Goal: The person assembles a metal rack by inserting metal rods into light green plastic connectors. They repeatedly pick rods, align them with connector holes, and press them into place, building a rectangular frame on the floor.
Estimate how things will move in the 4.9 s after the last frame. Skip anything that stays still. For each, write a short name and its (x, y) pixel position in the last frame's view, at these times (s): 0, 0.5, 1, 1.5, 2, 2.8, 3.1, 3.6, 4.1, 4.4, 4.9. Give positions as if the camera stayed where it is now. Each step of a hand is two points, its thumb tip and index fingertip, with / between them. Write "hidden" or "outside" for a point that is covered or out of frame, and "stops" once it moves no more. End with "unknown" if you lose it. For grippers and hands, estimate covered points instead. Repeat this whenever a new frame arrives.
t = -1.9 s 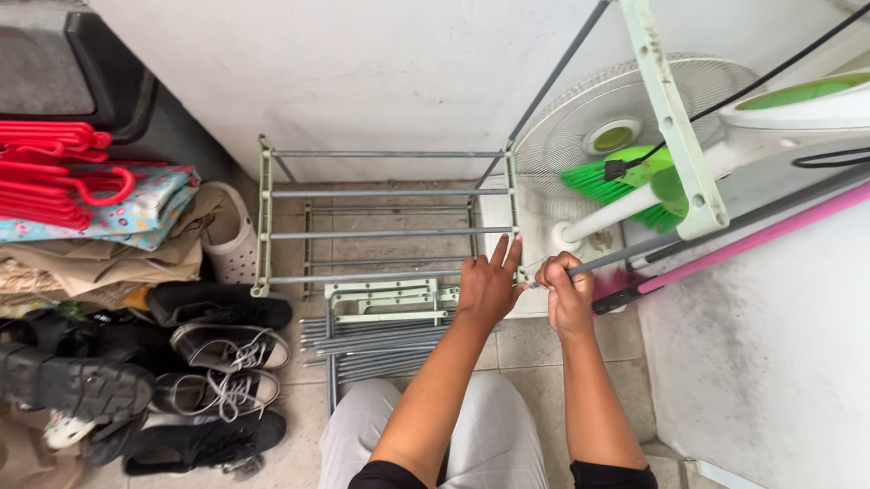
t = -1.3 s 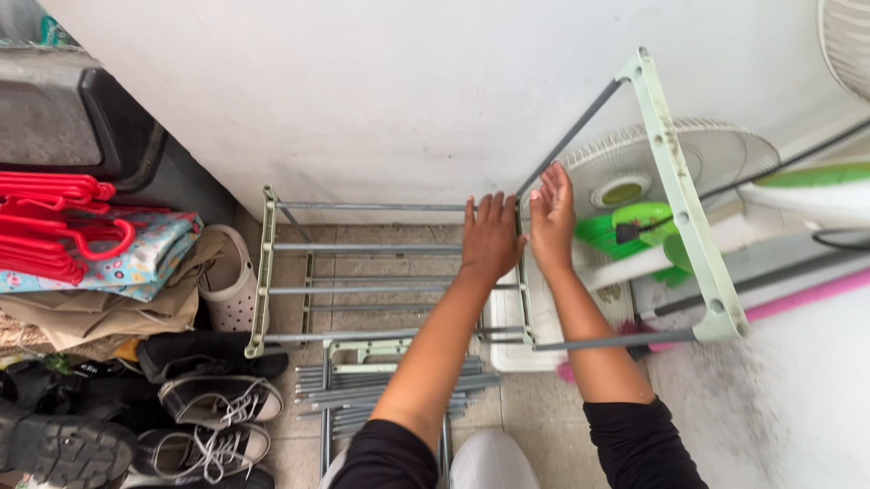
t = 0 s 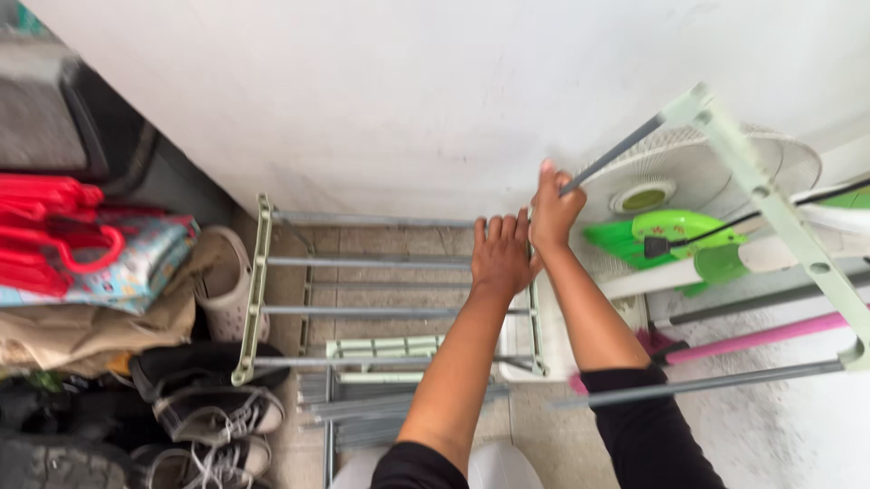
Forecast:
light green connector with two attached gray rods: (782, 217) (751, 202) (748, 189) (856, 89) (582, 258) (433, 356) (410, 416) (397, 350) (399, 348) (406, 351) (396, 374)
left hand: (542, 255)/(521, 207) (537, 255)/(517, 207) (535, 256)/(517, 209) (530, 250)/(506, 209) (397, 330)/(414, 321) outside outside (333, 443)/(333, 432) (342, 430)/(338, 415) (342, 430)/(334, 409) (255, 394)/(226, 368)
right hand: (549, 166)/(552, 199) (531, 188)/(559, 204) (528, 191)/(554, 207) (565, 189)/(593, 212) (397, 362)/(389, 329) outside/(537, 479) outside (459, 446)/(457, 435) (457, 439)/(462, 422) (461, 434)/(468, 411) (309, 403)/(295, 388)

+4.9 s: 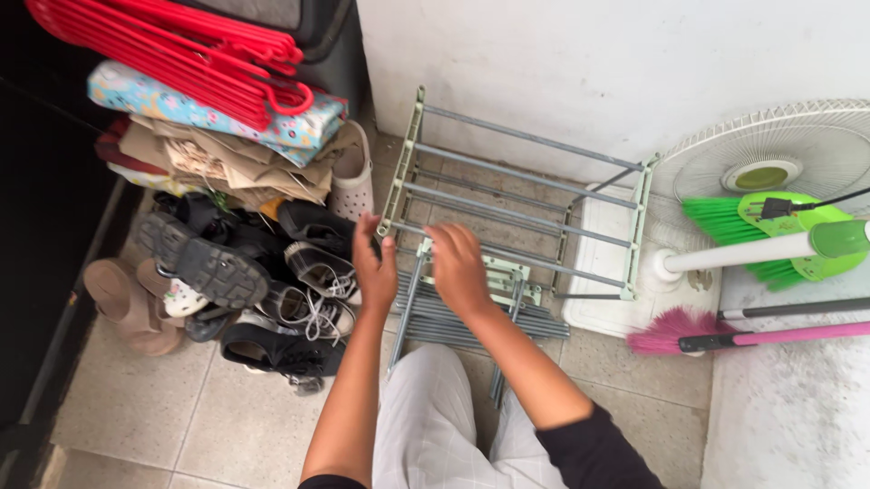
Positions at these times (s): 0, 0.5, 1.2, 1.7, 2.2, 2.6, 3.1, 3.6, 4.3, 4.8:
gray metal rod: (506, 254) (510, 260) (496, 267) (495, 258) (489, 265) (479, 258) (467, 279) (465, 289) (474, 306) (470, 298)
left hand: (387, 238)/(366, 215) (390, 229)/(388, 213) (374, 226)/(361, 206) (613, 287)/(617, 276) (623, 293)/(619, 285) (607, 293)/(605, 291) (568, 323)/(571, 321) (552, 360)/(556, 349) (400, 330)/(402, 317) (409, 332)/(413, 318)
right hand: (437, 249)/(430, 233) (396, 232)/(399, 231) (440, 272)/(420, 242) (638, 288)/(649, 261) (630, 294)/(637, 267) (627, 295)/(634, 270) (632, 294)/(649, 268) (517, 324)/(509, 313) (487, 327)/(484, 320) (472, 326)/(474, 320)

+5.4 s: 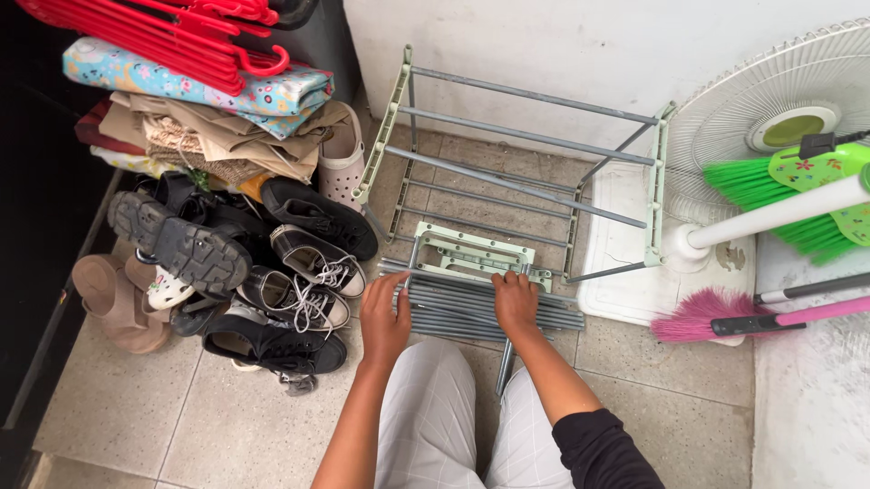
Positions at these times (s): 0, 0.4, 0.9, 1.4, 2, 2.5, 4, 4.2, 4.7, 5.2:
gray metal rod: (515, 186) (515, 186) (515, 186) (519, 186) (525, 193) (511, 187) (471, 282) (476, 267) (473, 279) (479, 277)
left hand: (402, 290)/(406, 274) (388, 239)/(384, 221) (365, 230)/(354, 213) (379, 143)/(369, 129) (376, 145)/(378, 140) (498, 170)/(503, 148) (575, 345)/(581, 331) (527, 353)/(532, 339) (431, 282)/(434, 262) (423, 261)/(428, 245)
right hand: (504, 291)/(494, 282) (502, 292)/(492, 280) (489, 303)/(490, 282) (411, 158)/(408, 145) (408, 174)/(385, 158) (531, 201)/(532, 174) (505, 295)/(500, 287) (509, 284)/(505, 279) (494, 283)/(488, 280) (493, 275)/(493, 265)

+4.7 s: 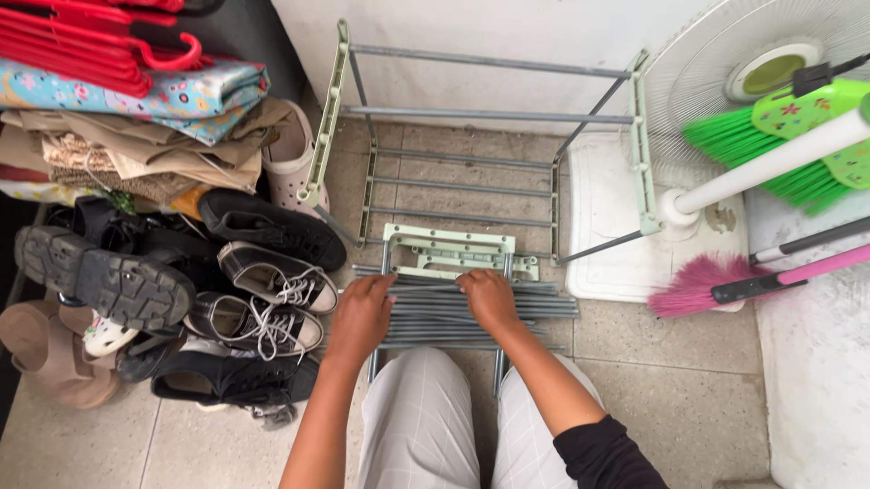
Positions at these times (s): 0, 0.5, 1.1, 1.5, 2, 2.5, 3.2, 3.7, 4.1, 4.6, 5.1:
gray metal rod: (487, 115) (487, 115) (489, 117) (495, 108) (465, 115) (467, 120) (473, 141) (449, 165) (449, 164) (456, 204) (435, 236)
left hand: (391, 299)/(392, 276) (375, 279)/(378, 259) (335, 105)/(318, 86) (396, 96)/(385, 55) (603, 122)/(603, 111) (614, 117)/(618, 113) (611, 120)/(615, 112) (541, 121)/(548, 115) (558, 99)/(565, 95) (458, 103)/(491, 87) (324, 183)/(340, 178)
right hand: (466, 287)/(460, 284) (463, 280)/(461, 269) (358, 113)/(348, 105) (426, 98)/(414, 86) (617, 140)/(626, 95) (625, 147)/(625, 112) (631, 151)/(620, 102) (622, 153)/(619, 101) (616, 148)/(626, 97) (618, 179)/(628, 128) (505, 292)/(495, 265)

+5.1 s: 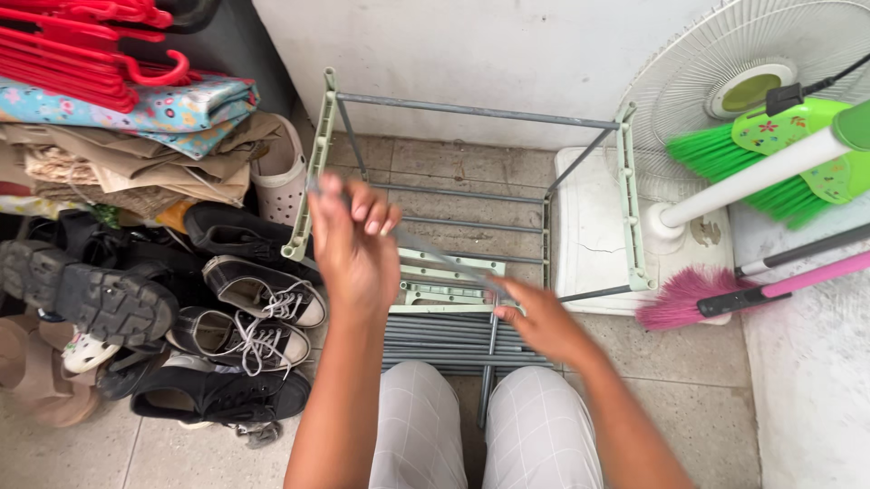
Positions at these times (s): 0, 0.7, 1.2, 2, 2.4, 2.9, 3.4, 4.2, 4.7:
gray metal rod: (428, 250) (435, 324) hidden hidden hidden hidden hidden hidden hidden
gray metal rod: (476, 111) (476, 111) (476, 111) (482, 121) (496, 108) (479, 113) (474, 127) (436, 196) (435, 302)
left hand: (322, 202)/(337, 196) (367, 314)/(350, 315) (243, 235)/(241, 223) (313, 71)/(315, 78) (375, 51)/(349, 9) (605, 133)/(612, 119) (595, 130)/(599, 126) (308, 108)/(345, 105) (370, 286)/(372, 278)
right hand: (496, 304)/(487, 278) (487, 340)/(480, 330) (455, 244)/(449, 230) (362, 119)/(333, 101) (413, 138)/(397, 107) (624, 139)/(636, 91) (619, 149)/(636, 99) (514, 264)/(505, 231) (506, 321)/(497, 309)

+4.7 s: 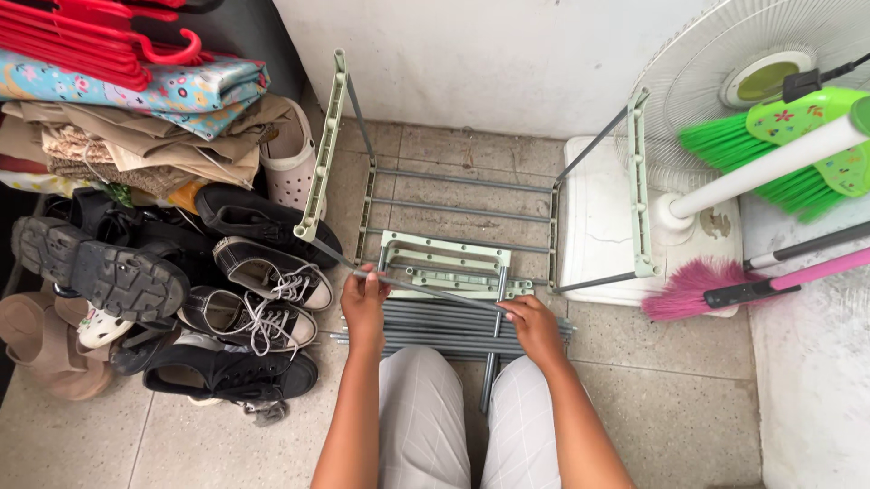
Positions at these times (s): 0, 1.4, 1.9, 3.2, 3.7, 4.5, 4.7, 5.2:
gray metal rack with light green connectors: (465, 204) (459, 201) (464, 191) (438, 209) (448, 205) (461, 176) stops
left hand: (372, 275)/(374, 266) (358, 251)/(356, 243) (356, 222)/(362, 213) (313, 272)/(322, 256) (321, 268)/(325, 253) (364, 215)/(353, 205) (373, 227)/(349, 206) (364, 232)/(354, 221)
right hand: (508, 314)/(499, 301) (561, 267)/(558, 257) (572, 249)/(569, 242) (574, 298)/(594, 269) (566, 284)/(571, 268) (550, 245)/(554, 239) (553, 247)/(560, 236) (438, 242)/(435, 223)

